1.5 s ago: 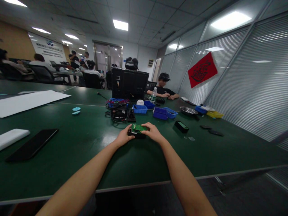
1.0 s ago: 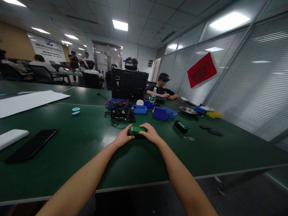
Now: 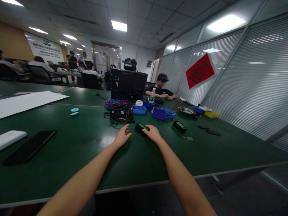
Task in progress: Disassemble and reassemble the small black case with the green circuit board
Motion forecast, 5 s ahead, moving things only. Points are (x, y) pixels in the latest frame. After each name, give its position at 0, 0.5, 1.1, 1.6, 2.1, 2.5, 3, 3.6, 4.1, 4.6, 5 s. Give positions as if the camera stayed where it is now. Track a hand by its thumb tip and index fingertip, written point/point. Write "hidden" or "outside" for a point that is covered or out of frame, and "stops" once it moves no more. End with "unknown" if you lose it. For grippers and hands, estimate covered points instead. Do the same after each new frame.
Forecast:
small black plastic case: (142, 129) (145, 129) (145, 128) (146, 128) (146, 130) (140, 130) (138, 131) (138, 131) (138, 130) (126, 128) (123, 127)
left hand: (131, 134)/(129, 125) (131, 134)/(130, 126) (131, 134)/(130, 127) (131, 134)/(131, 127) (131, 135)/(134, 133) (134, 137)/(135, 138) (137, 139)/(138, 141) (135, 136)/(136, 138) (134, 132)/(132, 130) (129, 131)/(123, 123) (126, 132)/(122, 124)
right hand: (143, 129)/(144, 127) (144, 127)/(147, 125) (148, 127)/(149, 125) (149, 128)/(148, 128) (148, 128)/(149, 131) (144, 123)/(144, 125) (140, 125)/(137, 127) (142, 125)/(138, 125) (141, 128)/(140, 127) (134, 131)/(132, 132) (145, 127)/(143, 128)

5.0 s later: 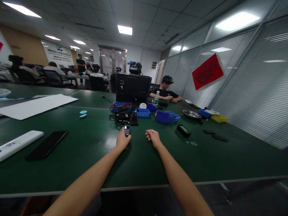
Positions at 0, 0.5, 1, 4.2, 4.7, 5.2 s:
small black plastic case: (127, 130) (109, 131) (107, 131) (102, 130) (124, 130) (142, 127)
left hand: (130, 135)/(126, 127) (113, 133)/(105, 127) (111, 132)/(104, 125) unknown
right hand: (148, 131)/(146, 132) (147, 132)/(146, 133) (147, 132)/(146, 133) (94, 139)/(96, 131) (120, 138)/(121, 130) (136, 132)/(139, 126)

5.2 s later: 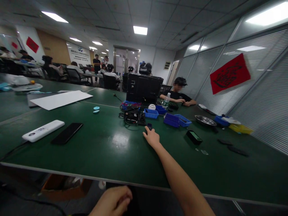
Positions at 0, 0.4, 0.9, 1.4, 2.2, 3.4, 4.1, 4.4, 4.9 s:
small black plastic case: (149, 128) (156, 128) (159, 129) (161, 123) (148, 133) (146, 138) stops
green circuit board: hidden hidden hidden hidden (167, 134) (165, 133) (163, 132) (160, 131) (148, 132)
left hand: (130, 203)/(130, 205) (152, 135)/(152, 135) (138, 135)/(138, 133) (139, 136)/(139, 133) (144, 139)/(145, 131) (141, 139)/(142, 130) stops
right hand: (143, 133)/(146, 127) (150, 133)/(153, 128) (153, 132)/(156, 128) (158, 125)/(162, 121) (148, 131)/(153, 129) (164, 132)/(166, 134) (164, 135)/(167, 133) (162, 134)/(164, 132) (151, 137)/(150, 131)

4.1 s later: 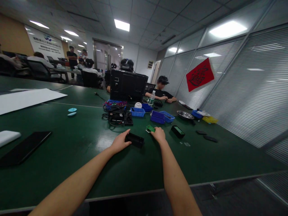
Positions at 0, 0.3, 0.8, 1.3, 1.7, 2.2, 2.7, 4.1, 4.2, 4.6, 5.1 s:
small black plastic case: (135, 140) (133, 138) (133, 138) (133, 137) (133, 137) (150, 131) (148, 131) (145, 133) (146, 132) (129, 132) (127, 131)
green circuit board: (151, 130) (148, 129) (135, 131) (133, 134) (133, 135) (151, 128) (149, 129) hidden hidden hidden hidden
left hand: (130, 143)/(130, 129) (130, 142)/(129, 131) (129, 142)/(129, 131) (129, 142)/(128, 129) (128, 140)/(127, 129) (128, 140)/(127, 129) (128, 140)/(128, 129) (128, 139)/(128, 130) (128, 139)/(128, 130) (131, 137)/(126, 127) (126, 138)/(124, 126)
right hand: (152, 132)/(154, 130) (149, 132)/(151, 130) (139, 136)/(137, 131) (138, 137)/(137, 131) (136, 141)/(135, 133) (152, 127)/(155, 130) (150, 130)/(153, 130) (149, 126)/(150, 128) (150, 127)/(150, 127) (134, 134)/(135, 130) (135, 134)/(135, 133)

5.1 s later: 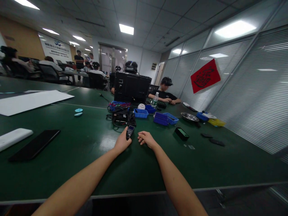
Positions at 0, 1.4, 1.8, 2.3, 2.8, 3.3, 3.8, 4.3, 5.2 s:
small black plastic case: (130, 132) (75, 125) (80, 125) (113, 132) (130, 132) (136, 132) (153, 130) (158, 124) (136, 140)
left hand: (129, 139)/(127, 126) (81, 126)/(66, 123) (85, 127)/(78, 125) (114, 135)/(109, 128) (133, 139)/(128, 130) (133, 143)/(136, 138) (132, 141)/(133, 138) (131, 142)/(133, 139) (130, 145)/(134, 133)
right hand: (138, 135)/(138, 134) (139, 135)/(139, 134) (139, 135)/(139, 134) (139, 135)/(138, 135) (138, 135)/(138, 134) (137, 136)/(141, 128) (151, 134)/(156, 132) (157, 126)/(162, 127) (147, 129)/(147, 134)

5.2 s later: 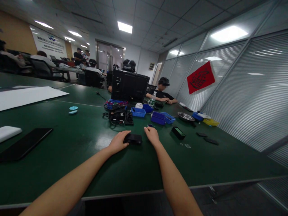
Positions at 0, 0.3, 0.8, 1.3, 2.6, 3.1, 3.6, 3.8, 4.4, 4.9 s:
small black plastic case: (133, 139) (133, 139) (132, 138) (131, 136) (132, 136) (132, 137) (133, 137) (133, 137) (133, 137) (152, 130)
green circuit board: (150, 127) (150, 128) (153, 131) (153, 130) (142, 126) (135, 130) (134, 132) (134, 133) (134, 135) (152, 128)
left hand: (128, 144)/(131, 132) (128, 141)/(131, 133) (128, 136)/(128, 133) (127, 141)/(127, 129) stops
right hand: (145, 127)/(145, 133) (149, 131)/(153, 127) (156, 127)/(156, 129) (154, 129)/(155, 129) (145, 130)/(145, 125) (139, 135)/(138, 128) (137, 136)/(136, 130) (137, 137)/(136, 131) (135, 139)/(136, 133) (151, 130)/(156, 130)

